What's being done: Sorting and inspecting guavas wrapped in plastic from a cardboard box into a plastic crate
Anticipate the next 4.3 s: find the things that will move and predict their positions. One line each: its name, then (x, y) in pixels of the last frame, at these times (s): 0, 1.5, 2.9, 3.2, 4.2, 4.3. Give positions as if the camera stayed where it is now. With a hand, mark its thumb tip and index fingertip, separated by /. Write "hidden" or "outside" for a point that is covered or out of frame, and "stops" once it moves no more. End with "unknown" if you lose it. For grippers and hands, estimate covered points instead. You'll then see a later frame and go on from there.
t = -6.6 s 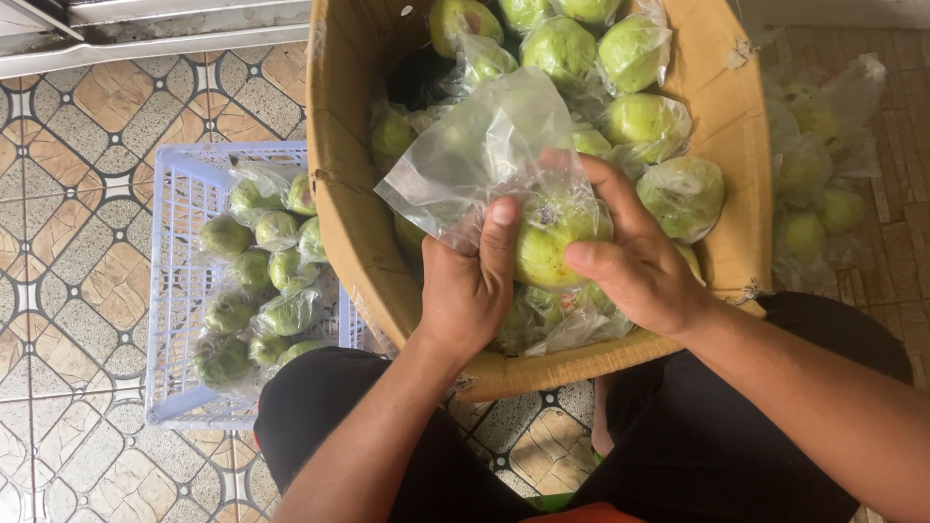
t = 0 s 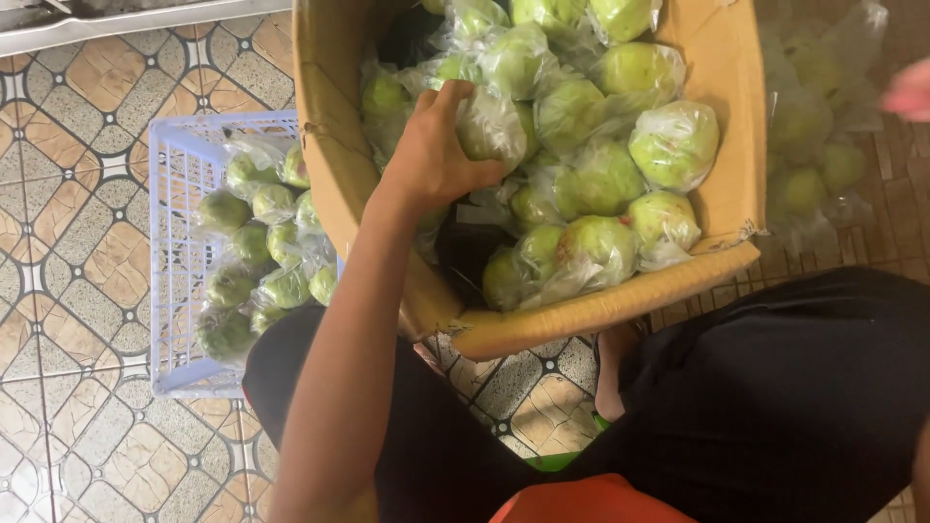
blemished guava in long loose plastic bag: (491, 128) (549, 89) (561, 97) (559, 109) (593, 91) (594, 86)
left hand: (503, 168)/(476, 92) (500, 123)/(495, 88) (551, 149)/(516, 75) (519, 117)/(510, 73) (527, 149)/(550, 60) (535, 156)/(539, 52)

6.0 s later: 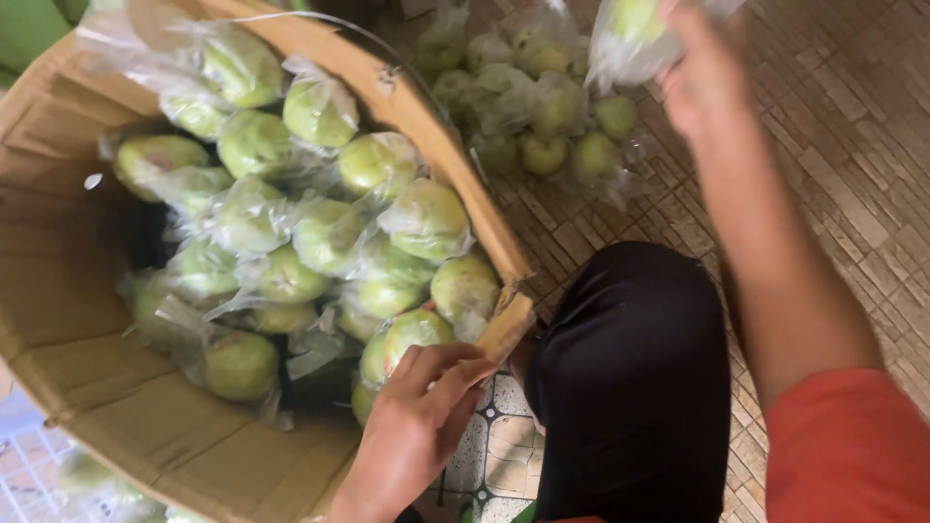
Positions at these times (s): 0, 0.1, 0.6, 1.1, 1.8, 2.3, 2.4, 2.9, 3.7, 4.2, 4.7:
blemished guava in long loose plastic bag: (636, 17) (621, 73) (589, 121) (596, 114) (590, 121) stops
large plastic-wrapped green guava: (426, 221) (426, 221) (426, 221) (426, 221) (409, 232) (282, 316) (266, 344) (233, 348) (234, 389) (251, 423) (260, 339)
left hand: (485, 392)/(492, 366) (482, 387)/(491, 364) (479, 389)/(490, 374) (486, 393)/(493, 377) (416, 400)/(411, 362) (351, 384)/(235, 301) (333, 397)/(206, 311) (286, 395)/(204, 305) (199, 379)/(211, 347) (179, 379)/(210, 375) (300, 377)/(274, 382)
right hand: (655, 28)/(676, 8) (631, 65)/(646, 52) (597, 112)/(616, 111) (613, 93)/(642, 93) (452, 266)/(375, 216) (305, 305)/(302, 248) (291, 306)/(287, 264) (307, 252)/(239, 264) (266, 293)/(236, 290) (263, 413)/(241, 322) (296, 246)/(280, 238)

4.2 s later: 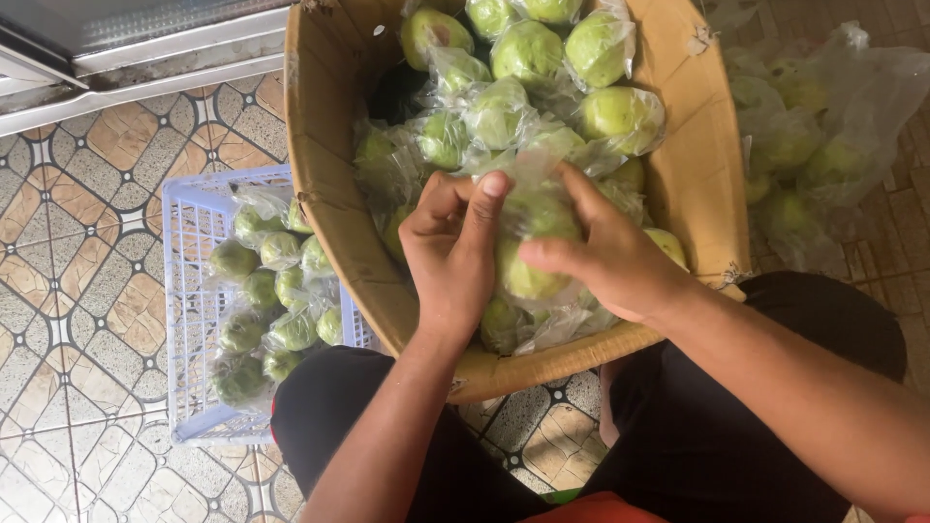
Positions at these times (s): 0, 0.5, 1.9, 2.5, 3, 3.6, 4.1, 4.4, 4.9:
large plastic-wrapped green guava: (539, 241) (587, 178) (569, 174) (560, 185) (547, 167) (549, 161) (599, 167) (593, 172) (601, 165)
left hand: (497, 181)/(503, 194) (579, 228)/(558, 222) (501, 197)/(488, 189) (501, 192)/(497, 199) (507, 189)/(487, 146) (562, 228)/(488, 181) (566, 231)/(522, 175) (539, 213)/(523, 211) (557, 216)/(516, 170)
right hand: (527, 244)/(514, 172) (637, 120)/(608, 112) (625, 115)/(525, 157) (603, 135)/(525, 168) (639, 127)/(576, 103) (650, 129)/(580, 105) (646, 133)/(593, 114) (621, 154)/(598, 111) (642, 148)/(614, 100)

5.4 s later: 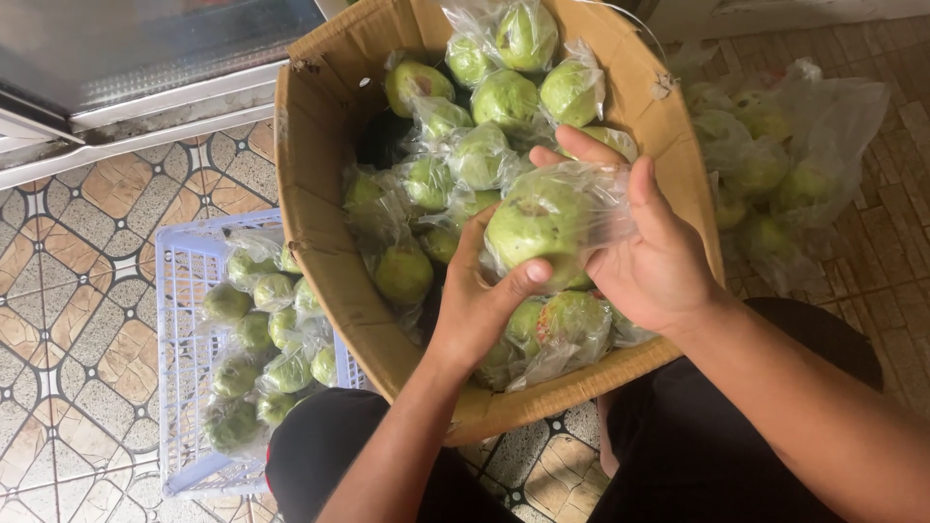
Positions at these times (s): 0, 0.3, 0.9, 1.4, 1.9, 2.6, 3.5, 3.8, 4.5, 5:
large plastic-wrapped green guava: (543, 225) (541, 227) (541, 225) (535, 242) (548, 236) (556, 216) (559, 224) (554, 222) (556, 215) (563, 215)
left hand: (542, 266)/(514, 205) (569, 293)/(483, 192) (548, 287)/(498, 189) (467, 231)/(541, 272) (483, 230)/(529, 250) (540, 273)/(500, 217) (488, 244)/(494, 267) (478, 240)/(494, 261) (490, 236)/(494, 269) (502, 258)/(525, 274)
right hand: (644, 159)/(561, 134) (614, 213)/(556, 137) (627, 185)/(550, 149) (588, 208)/(551, 184) (630, 163)/(581, 157) (572, 197)/(532, 208) (593, 169)/(542, 178) (602, 162)/(545, 162) (579, 233)/(558, 146) (620, 177)/(560, 159)

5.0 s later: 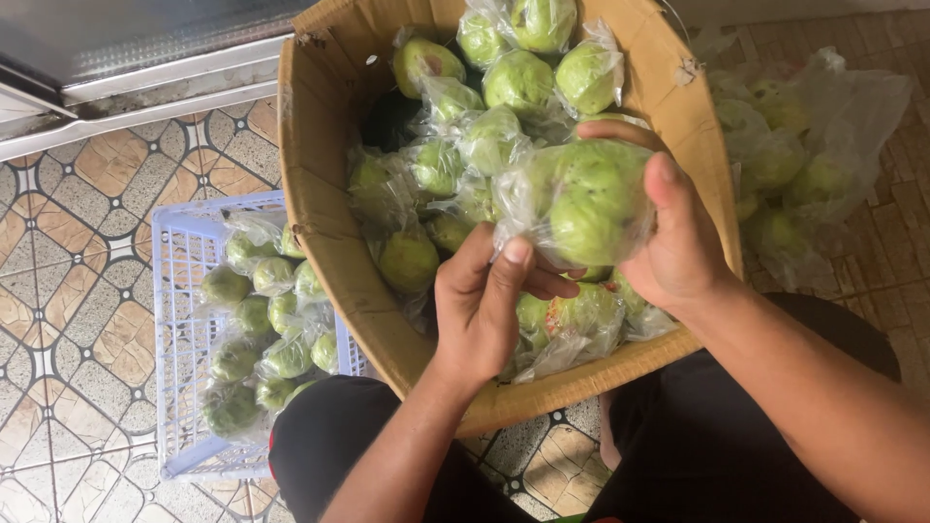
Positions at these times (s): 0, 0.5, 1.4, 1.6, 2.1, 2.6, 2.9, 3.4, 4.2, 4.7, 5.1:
large plastic-wrapped green guava: (589, 202) (626, 223) (565, 233) (562, 224) (567, 233) (544, 198) (558, 186) (566, 177) (599, 183) (592, 206) (578, 192)
left hand: (524, 246)/(544, 263) (567, 303)/(585, 298) (538, 240)/(537, 182) (512, 225)/(535, 193) (520, 222)/(541, 197) (473, 221)/(484, 159) (503, 236)/(509, 163) (536, 242)/(513, 238) (560, 279)/(515, 164) (555, 263)/(526, 176) (540, 248)/(514, 182)
right hand: (654, 163)/(585, 143) (704, 138)/(619, 156) (643, 183)/(558, 152) (597, 263)/(571, 143) (599, 190)/(559, 180) (614, 169)/(574, 121) (578, 206)/(573, 131) (592, 223)/(598, 133) (617, 231)/(633, 127) (619, 245)/(628, 147) (590, 212)/(586, 123)

